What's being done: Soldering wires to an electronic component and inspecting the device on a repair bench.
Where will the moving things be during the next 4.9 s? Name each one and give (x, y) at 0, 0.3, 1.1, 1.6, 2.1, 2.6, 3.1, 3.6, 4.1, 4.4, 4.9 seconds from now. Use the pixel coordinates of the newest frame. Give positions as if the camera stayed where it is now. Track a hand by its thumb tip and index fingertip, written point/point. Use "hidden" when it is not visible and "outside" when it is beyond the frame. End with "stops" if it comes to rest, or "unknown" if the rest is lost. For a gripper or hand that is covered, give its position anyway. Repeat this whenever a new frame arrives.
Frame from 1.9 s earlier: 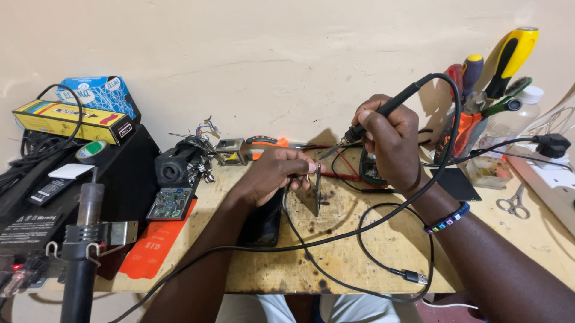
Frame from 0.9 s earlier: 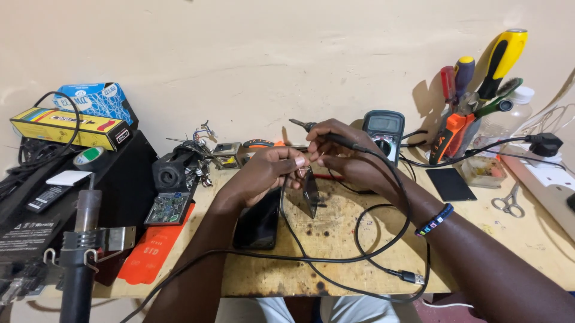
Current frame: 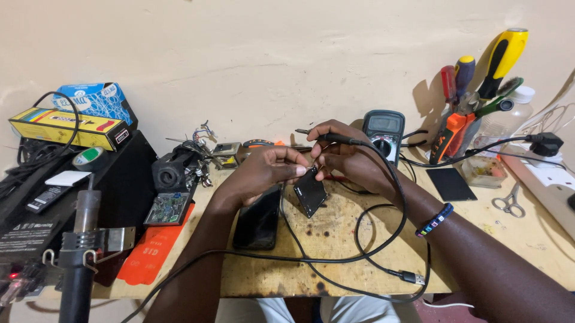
black soldering iron: (338, 138) (338, 138) (334, 140) (335, 140) (335, 139) (337, 137) (338, 138) (358, 112) (368, 111) (372, 113) (368, 119)
right hand: (322, 162)/(308, 139) (320, 163)/(308, 139) (322, 162)/(307, 141) (320, 160)/(308, 140) (318, 159)/(308, 141) (324, 159)/(310, 140) (321, 157)/(311, 142) (336, 119)/(327, 111) (351, 109)/(340, 120) (355, 109)/(343, 123) (351, 119)/(342, 130)

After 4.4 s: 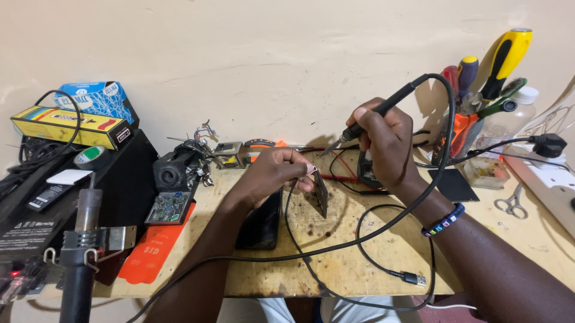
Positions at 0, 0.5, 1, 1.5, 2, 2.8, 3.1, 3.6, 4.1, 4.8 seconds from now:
black soldering iron: (376, 113) (371, 119) (368, 120) stops
right hand: (358, 109)/(345, 123) (354, 119)/(345, 130) (352, 121)/(344, 132) (352, 123)/(345, 132) (352, 121)/(344, 131) (351, 122)/(343, 132) (349, 123)/(343, 133) stops

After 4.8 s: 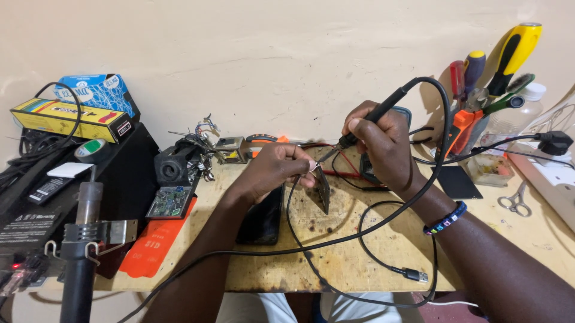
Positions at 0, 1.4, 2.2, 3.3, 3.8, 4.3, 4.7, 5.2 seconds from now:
black soldering iron: (371, 118) (373, 115) (373, 116) (344, 105) (164, 140) (157, 179) (151, 187) (151, 187)
black phone battery: (322, 189) (321, 190) (321, 189) (332, 195) (329, 196) stops
black USB cable: (386, 302) (386, 303) (386, 302) (380, 299) (338, 286) stops
left hand: (311, 167)/(315, 168) (313, 167)/(316, 165) (312, 171)/(316, 171) (334, 184)/(330, 176) (332, 179)/(325, 170) (332, 178)/(323, 163) (322, 172)/(316, 161) (311, 171)/(308, 175)
right hand: (352, 122)/(345, 131) (358, 116)/(347, 125) (358, 116)/(347, 124) (318, 108)/(316, 109) (137, 152)/(145, 155) (137, 185)/(140, 177) (167, 190)/(161, 180) (151, 299)/(124, 318)

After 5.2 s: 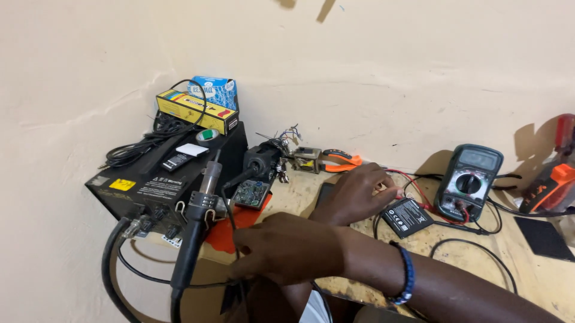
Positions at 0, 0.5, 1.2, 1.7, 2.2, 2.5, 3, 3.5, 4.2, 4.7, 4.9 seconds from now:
black phone battery: (407, 217) (407, 217) (407, 217) (407, 217) (407, 217) (416, 214) (410, 180) (408, 168) (422, 184) (420, 183) (425, 183)
black USB cable: (481, 248) (481, 248) (481, 248) (481, 248) (481, 248) (481, 248) (441, 294) (439, 286) (506, 277) (513, 277) (513, 284)
left hand: (397, 189)/(390, 193) (398, 173)/(393, 178) (289, 144)/(296, 150) (295, 153)/(308, 157) (420, 202)/(404, 202) (432, 230)/(399, 204) (415, 178)/(393, 176) (411, 160)/(393, 163) (423, 178)/(407, 177) stops
right hand: (252, 265)/(233, 274) (222, 212)/(220, 204) (299, 149)/(293, 145) (399, 169)/(395, 169) (423, 181)/(419, 178) (439, 214)/(437, 214) (440, 280)/(446, 261) (467, 211)/(477, 215) outside outside outside

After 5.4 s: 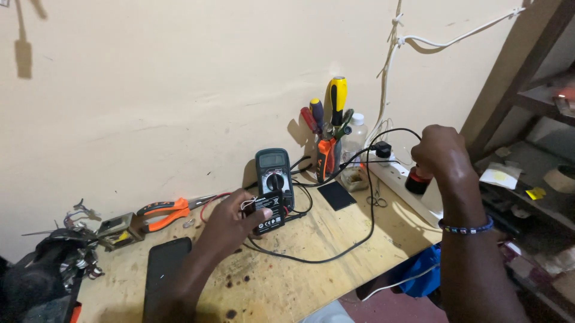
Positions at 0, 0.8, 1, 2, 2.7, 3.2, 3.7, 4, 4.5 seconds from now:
black phone battery: (266, 214) (276, 215) (275, 216) (217, 191) (217, 192) (220, 198) (216, 194) (216, 193) (215, 189)
black USB cable: (350, 249) (355, 247) (355, 248) (329, 231) (338, 229) (339, 229) (338, 227) (323, 230) (359, 209)
left hand: (269, 214)/(261, 207) (280, 213)/(275, 200) (279, 212)/(274, 199) (217, 191)/(207, 191) (213, 192)/(202, 193) (214, 202)/(204, 198) (209, 201)/(201, 196) (208, 193)/(198, 195) (183, 223)/(165, 233)
right hand: (419, 159)/(423, 154) (419, 162)/(419, 163) (418, 163)/(419, 167) (246, 169)/(238, 169) (272, 177)/(280, 167) (274, 173)/(277, 160) (271, 166)/(279, 143) (235, 176)/(234, 172) (202, 228)/(201, 223)

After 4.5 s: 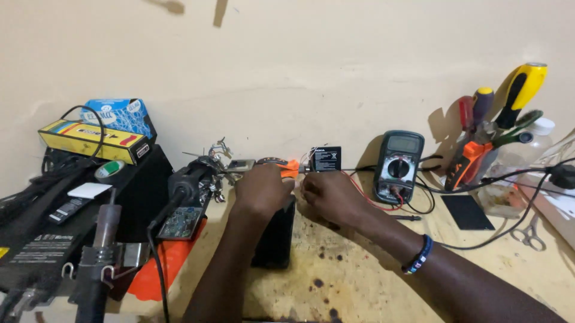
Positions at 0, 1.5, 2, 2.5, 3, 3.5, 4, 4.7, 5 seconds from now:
black smartphone: (276, 235) (312, 230) (323, 211) (313, 213) (290, 209) (263, 193) (293, 206) (294, 197) (314, 193)
black phone back cover: hidden hidden hidden (322, 207) (317, 204) (317, 223) (316, 250) stops
left hand: (293, 182)/(275, 186) (334, 206)/(320, 191) (322, 165)/(314, 165) (313, 163)/(313, 159) (277, 159)/(297, 155) (240, 154)/(258, 136) (272, 157)/(299, 138) (276, 150)/(326, 145) (306, 156)/(331, 158)
right hand: (306, 192)/(306, 188) (338, 202)/(332, 194) (323, 189)/(309, 188) (325, 194)/(312, 184) (330, 200)/(319, 173) (330, 209)/(314, 191) (316, 197)/(311, 180) (320, 191)/(317, 172) (329, 183)/(325, 174)

